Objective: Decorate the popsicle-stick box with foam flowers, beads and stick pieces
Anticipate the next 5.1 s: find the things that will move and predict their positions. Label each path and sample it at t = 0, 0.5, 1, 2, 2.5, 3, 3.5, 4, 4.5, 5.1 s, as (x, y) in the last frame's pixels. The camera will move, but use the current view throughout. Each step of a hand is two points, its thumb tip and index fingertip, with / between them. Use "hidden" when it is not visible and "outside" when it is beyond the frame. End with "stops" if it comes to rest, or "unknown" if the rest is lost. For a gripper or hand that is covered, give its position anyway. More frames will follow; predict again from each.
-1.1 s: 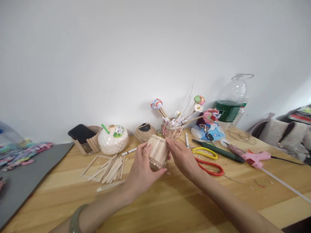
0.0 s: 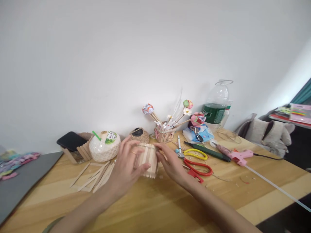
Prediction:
popsicle-stick box: (147, 161) (142, 174) (149, 183) (148, 188) stops
dark green utility knife: (209, 152) (209, 152) (200, 146) (173, 168) (172, 167) (172, 170) (173, 172) (175, 172) (174, 177) (176, 169)
left hand: (149, 162)/(145, 151) (144, 153)/(133, 162) (142, 151)/(140, 167) (140, 155)/(133, 171) (141, 155)/(134, 172) (140, 156)/(133, 173) stops
right hand: (157, 152)/(151, 146) (202, 138)/(195, 138) (201, 149)/(200, 147) (168, 169)/(174, 179) (162, 171)/(168, 174) (162, 174)/(167, 178) (162, 176)/(165, 178) (163, 176)/(164, 178) (163, 182)/(164, 183) (162, 176)/(165, 178)

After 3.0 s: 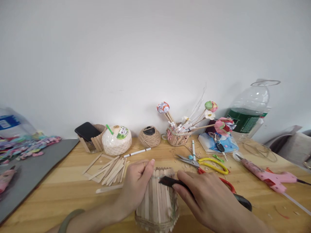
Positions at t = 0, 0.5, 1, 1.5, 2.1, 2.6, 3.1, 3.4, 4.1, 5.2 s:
popsicle-stick box: (157, 199) (157, 201) (157, 201) (156, 200) (158, 199) (158, 198) (155, 180) (152, 168) (150, 170) (150, 170)
dark green utility knife: (197, 191) (198, 194) (201, 195) (198, 200) (201, 190) (207, 191) (226, 185) (240, 169) (252, 165) (241, 171)
left hand: (152, 160)/(143, 177) (152, 160)/(143, 177) (152, 160)/(144, 178) (151, 159)/(142, 176) (150, 159)/(141, 176) (150, 159)/(143, 176) (144, 150)/(143, 164) (141, 153)/(144, 164) (145, 146)/(143, 149) (147, 151)/(147, 156)
right hand: (176, 185)/(180, 190) (176, 187)/(178, 190) (177, 188)/(177, 189) (177, 195)/(176, 196) (175, 187)/(178, 189) (187, 183)/(180, 193) (197, 171)/(198, 166) (234, 165)/(229, 160) (225, 156)/(220, 156) (161, 202)/(162, 157)

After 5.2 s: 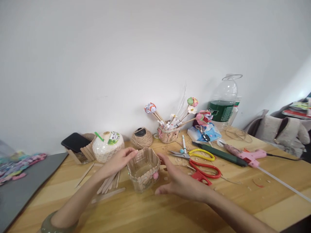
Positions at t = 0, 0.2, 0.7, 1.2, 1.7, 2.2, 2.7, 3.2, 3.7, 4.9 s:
popsicle-stick box: (144, 169) (143, 170) (144, 173) (151, 162) (149, 155) (149, 154) (149, 155) (150, 151) (153, 147) (145, 144)
left hand: (138, 151)/(139, 156) (139, 152)/(140, 158) (139, 148)/(142, 155) (144, 155)/(146, 145) (143, 152)/(142, 143) (143, 153)/(144, 142) (143, 152)/(145, 143) (148, 154)/(146, 143) (135, 145)/(139, 146) (146, 155)/(130, 138)
right hand: (156, 196)/(153, 154) (151, 183)/(152, 149) (149, 182)/(147, 147) (159, 152)/(156, 147) (162, 149)/(159, 139) (156, 158)/(154, 143) (154, 160)/(154, 144) (156, 156)/(156, 142) (160, 151)/(159, 139) (154, 168)/(158, 143)

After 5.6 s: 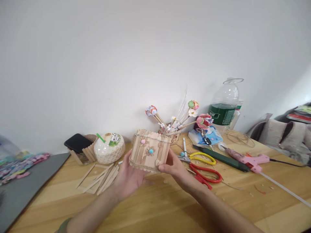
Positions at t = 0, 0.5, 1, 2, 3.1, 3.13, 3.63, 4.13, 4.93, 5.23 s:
popsicle-stick box: (150, 151) (150, 152) (150, 159) (149, 165) (147, 159) (147, 159) (149, 158) (151, 159) (152, 159) (152, 157)
left hand: (134, 149)/(152, 150) (145, 159)/(144, 146) (146, 176)/(142, 146) (140, 167)/(141, 165) (138, 157)/(141, 146) (138, 157)/(141, 146) (142, 164)/(138, 140) (147, 175)/(142, 148) (150, 175)/(149, 154) (149, 168)/(148, 154)
right hand: (160, 167)/(155, 143) (158, 165)/(156, 141) (164, 172)/(157, 148) (174, 147)/(169, 147) (160, 162)/(160, 160) (159, 164)/(159, 159) (161, 174)/(160, 144) (162, 177)/(160, 145) (158, 173)/(155, 154) (158, 167)/(158, 149)

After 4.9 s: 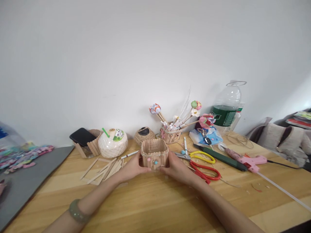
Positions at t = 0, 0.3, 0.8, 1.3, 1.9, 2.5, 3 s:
left hand: (153, 170)/(152, 151) (152, 163)/(151, 150) (153, 161)/(151, 148) (152, 156)/(151, 149) (148, 156)/(148, 149) (144, 161)/(140, 155) (146, 153)/(141, 148)
right hand: (160, 168)/(158, 151) (160, 163)/(160, 146) (160, 161)/(162, 146) (159, 159)/(161, 145) (160, 165)/(163, 149) (160, 175)/(159, 152) (165, 164)/(158, 153)

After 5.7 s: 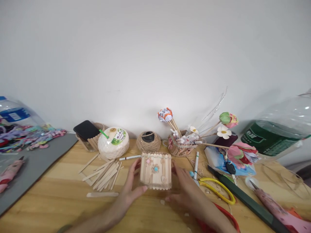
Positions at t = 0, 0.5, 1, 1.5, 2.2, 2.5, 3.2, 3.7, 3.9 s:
small wooden stick piece: (163, 202) (158, 197) (152, 192) (147, 187) (149, 188) (163, 201) (176, 207) hidden hidden
left hand: (145, 183)/(140, 159) (131, 174)/(126, 164) (131, 180)/(132, 174) (143, 191)/(148, 184) (147, 188)/(149, 187) (160, 201)/(162, 199) (176, 208)/(171, 206) (160, 222)/(164, 226) (156, 212)/(161, 218)

